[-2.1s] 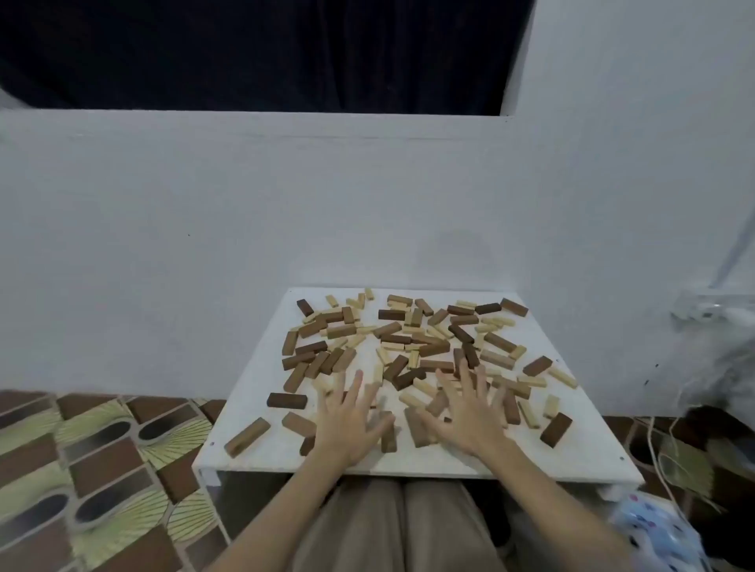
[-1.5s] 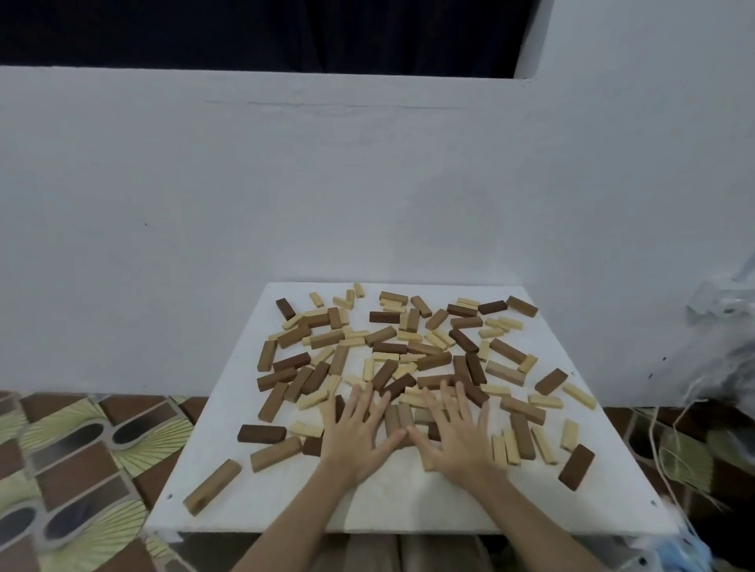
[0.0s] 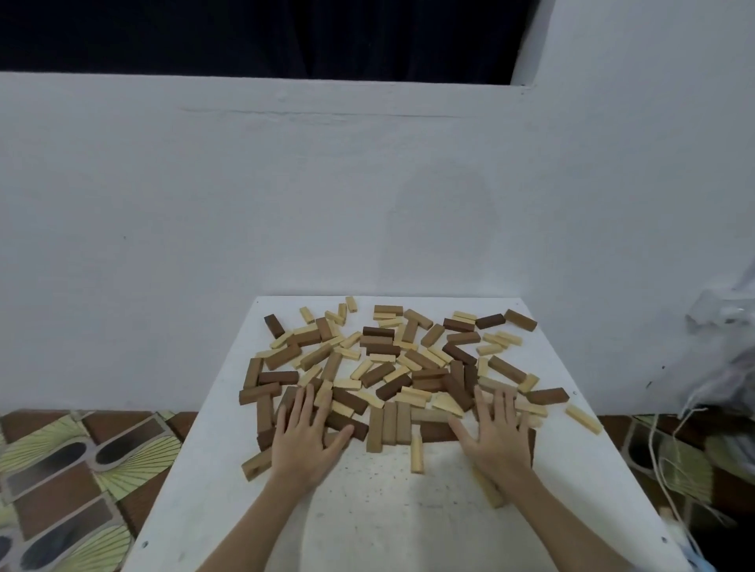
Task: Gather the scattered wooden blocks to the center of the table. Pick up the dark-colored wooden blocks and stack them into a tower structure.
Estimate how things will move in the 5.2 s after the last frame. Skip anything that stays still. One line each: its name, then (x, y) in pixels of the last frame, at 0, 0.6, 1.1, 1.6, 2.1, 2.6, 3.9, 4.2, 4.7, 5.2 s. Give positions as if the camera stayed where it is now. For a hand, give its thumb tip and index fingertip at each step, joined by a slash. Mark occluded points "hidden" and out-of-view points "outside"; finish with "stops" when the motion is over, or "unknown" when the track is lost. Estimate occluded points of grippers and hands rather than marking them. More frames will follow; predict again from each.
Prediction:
pile of light and dark wooden blocks: (395, 375) (398, 384) (392, 391) (388, 384) (394, 388) (395, 371) (395, 354) stops
three medium-brown wooden blocks: (389, 425) (389, 425) (389, 425) (389, 425) (389, 425) (389, 425) (389, 425) (389, 425) (394, 395) (395, 408)
left hand: (349, 424)/(326, 381) (303, 392)/(298, 393) (305, 325)/(287, 308) (357, 326)/(344, 307) (322, 340)/(301, 332) (403, 423)/(391, 389) (354, 422)/(339, 404) (349, 403)/(339, 396) (379, 430)/(375, 431) (357, 446)/(358, 434)
right hand: (452, 415)/(480, 382) (496, 387)/(523, 371) (474, 318)/(505, 311) (428, 318)/(449, 295) (465, 335)/(499, 332) (421, 418)/(439, 388) (443, 416)/(470, 416) (446, 398)/(475, 380) (407, 417)/(396, 396) (410, 435)/(411, 429)

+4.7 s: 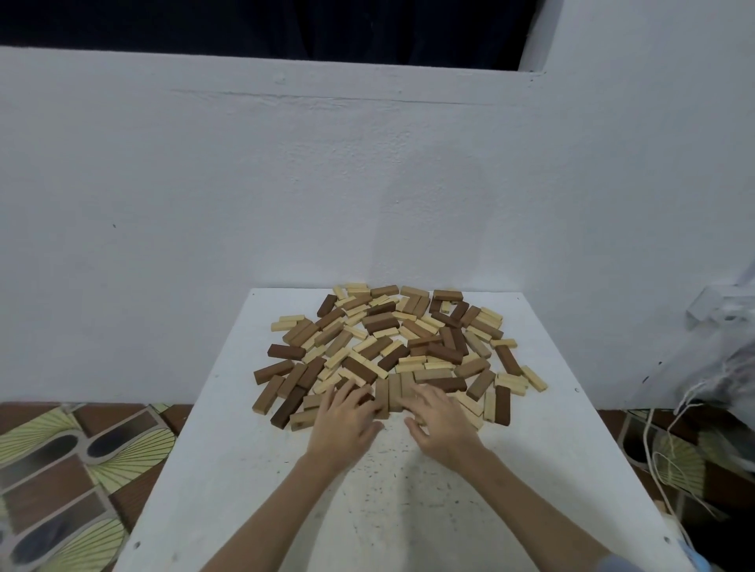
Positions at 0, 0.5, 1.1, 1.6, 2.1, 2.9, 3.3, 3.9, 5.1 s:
three medium-brown wooden blocks: (395, 393) (395, 406) (392, 441) (399, 436) (391, 436) (318, 471) stops
two brown blocks and one dark block: hidden (327, 404) (327, 404) (327, 404) (327, 404) (327, 404) (327, 404) (327, 404) (343, 408)
left hand: (379, 428)/(374, 428) (356, 444)/(357, 431) (374, 472)/(370, 423) (390, 461)/(375, 399) (379, 457)/(367, 408) (304, 497)/(290, 448) (302, 502)/(288, 450) (306, 482)/(284, 441) (324, 422)/(334, 395)
right hand: (408, 415)/(396, 393) (410, 432)/(411, 426) (426, 437)/(400, 410) (390, 455)/(419, 391) (401, 456)/(411, 401) (339, 482)/(346, 435) (337, 482)/(348, 443) (346, 465)/(354, 436) (385, 401)/(365, 394)

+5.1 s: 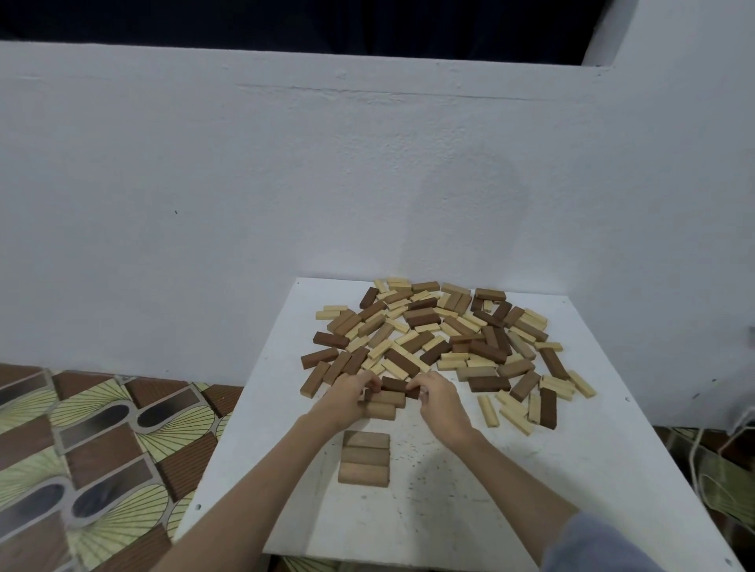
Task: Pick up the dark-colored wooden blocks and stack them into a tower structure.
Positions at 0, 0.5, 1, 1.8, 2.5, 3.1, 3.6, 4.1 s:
two brown blocks and one dark block: (387, 397) (388, 398) (408, 403) (451, 425) (452, 425) (452, 426) (451, 425) (434, 419)
left hand: (369, 409)/(378, 384) (375, 417)/(367, 383) (391, 416)/(393, 388) (449, 459)/(438, 392) (455, 458)/(442, 388) (456, 458)/(445, 388) (455, 453)/(443, 385) (438, 446)/(429, 376)
right hand: (428, 394)/(408, 386) (422, 400)/(412, 375) (420, 403)/(421, 383) (468, 452)/(465, 378) (461, 456)/(451, 379) (454, 454)/(449, 379) (455, 453)/(449, 380) (433, 448)/(431, 370)

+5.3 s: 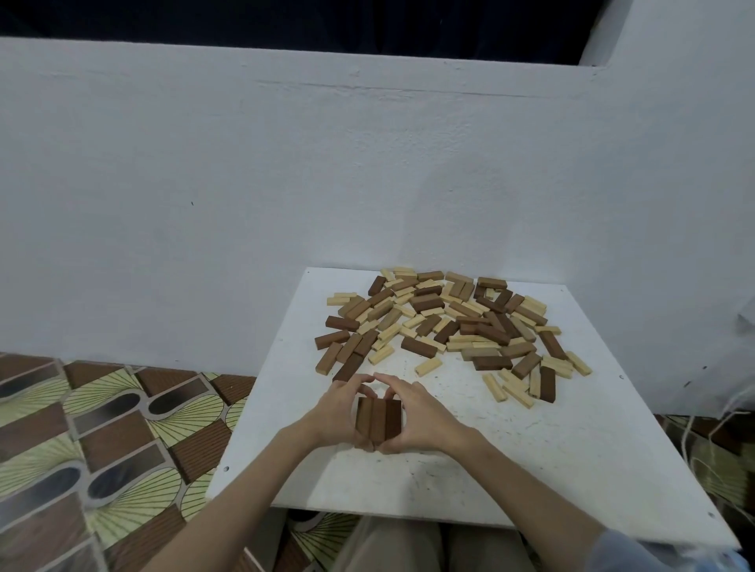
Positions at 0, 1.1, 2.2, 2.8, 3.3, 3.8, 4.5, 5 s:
two brown blocks and one dark block: (379, 419) (378, 421) (354, 420) stops
left hand: (379, 445)/(375, 377) (372, 451)/(371, 380) (348, 450)/(345, 377) (332, 443)/(327, 384) (330, 366)/(319, 402) (338, 361)/(324, 398) (339, 360)/(338, 366) (338, 357)/(339, 355)
right hand: (375, 446)/(372, 372) (384, 450)/(379, 370) (362, 448)/(358, 371) (367, 444)/(379, 366) (377, 362)/(390, 387) (374, 362)/(387, 389) (404, 375)/(404, 380) (378, 366)/(370, 361)

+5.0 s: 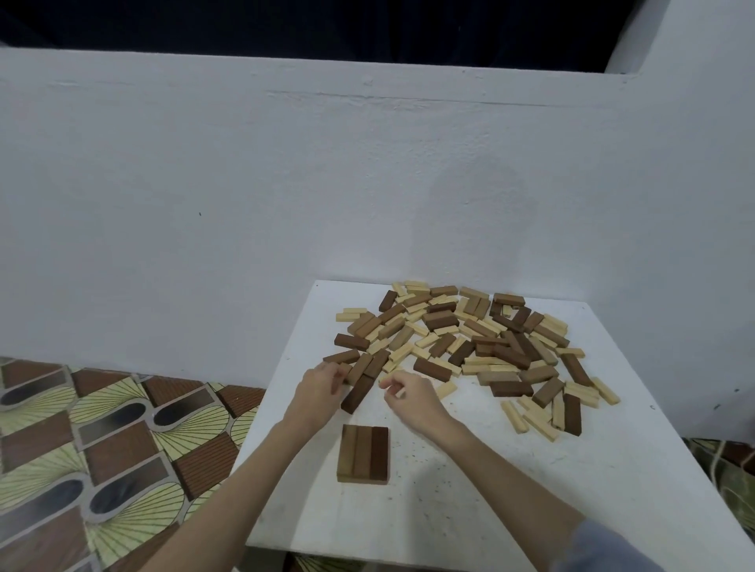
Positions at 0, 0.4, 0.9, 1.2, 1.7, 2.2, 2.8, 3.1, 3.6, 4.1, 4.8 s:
three dark-brown wooden blocks: (353, 381) (354, 378) (353, 382) (351, 386) (354, 385) (347, 391) (370, 396) (389, 400) (440, 418) (471, 442) (466, 453)
left hand: (347, 380)/(348, 378) (362, 398)/(351, 367) (365, 405)/(350, 367) (344, 411)/(345, 375) (366, 415)/(362, 369) (350, 418)/(335, 371) (361, 422)/(364, 374) (379, 423)/(385, 376) (430, 439)/(438, 388) (458, 465)/(469, 409) (434, 440)/(427, 415)
right hand: (390, 391)/(380, 386) (373, 388)/(358, 375) (373, 395)/(367, 368) (371, 407)/(360, 369) (380, 396)/(363, 384) (362, 408)/(359, 367) (385, 414)/(380, 376) (403, 419)/(403, 383) (456, 438)/(453, 405) (487, 469)/(484, 427) (502, 468)/(503, 433)

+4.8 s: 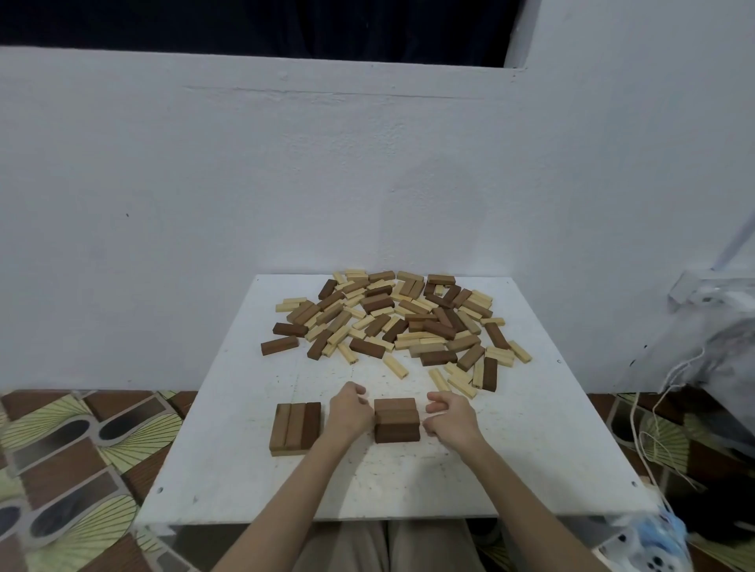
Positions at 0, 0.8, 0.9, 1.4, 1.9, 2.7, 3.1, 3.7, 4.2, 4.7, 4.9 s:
three dark-brown wooden blocks: (396, 419) (395, 418) (395, 418) (396, 418) (395, 416) (337, 388) (302, 406) (293, 419) stops
left hand: (365, 410)/(360, 389) (377, 425)/(369, 403) (377, 424)/(369, 403) (380, 424)/(372, 401) (378, 423)/(369, 402) (312, 393)/(304, 372) (277, 414)/(271, 390) (269, 428)/(263, 404) (272, 427)/(266, 404) (291, 408)/(273, 364) (292, 453)/(295, 373)
right hand: (427, 427)/(430, 398) (418, 422)/(420, 398) (418, 423)/(420, 398) (414, 423)/(418, 399) (415, 422)/(419, 398) (362, 390)/(366, 369) (328, 408)/(334, 386) (317, 423)/(324, 399) (318, 420)/(326, 396) (329, 396)/(329, 360) (309, 451)/(310, 360)

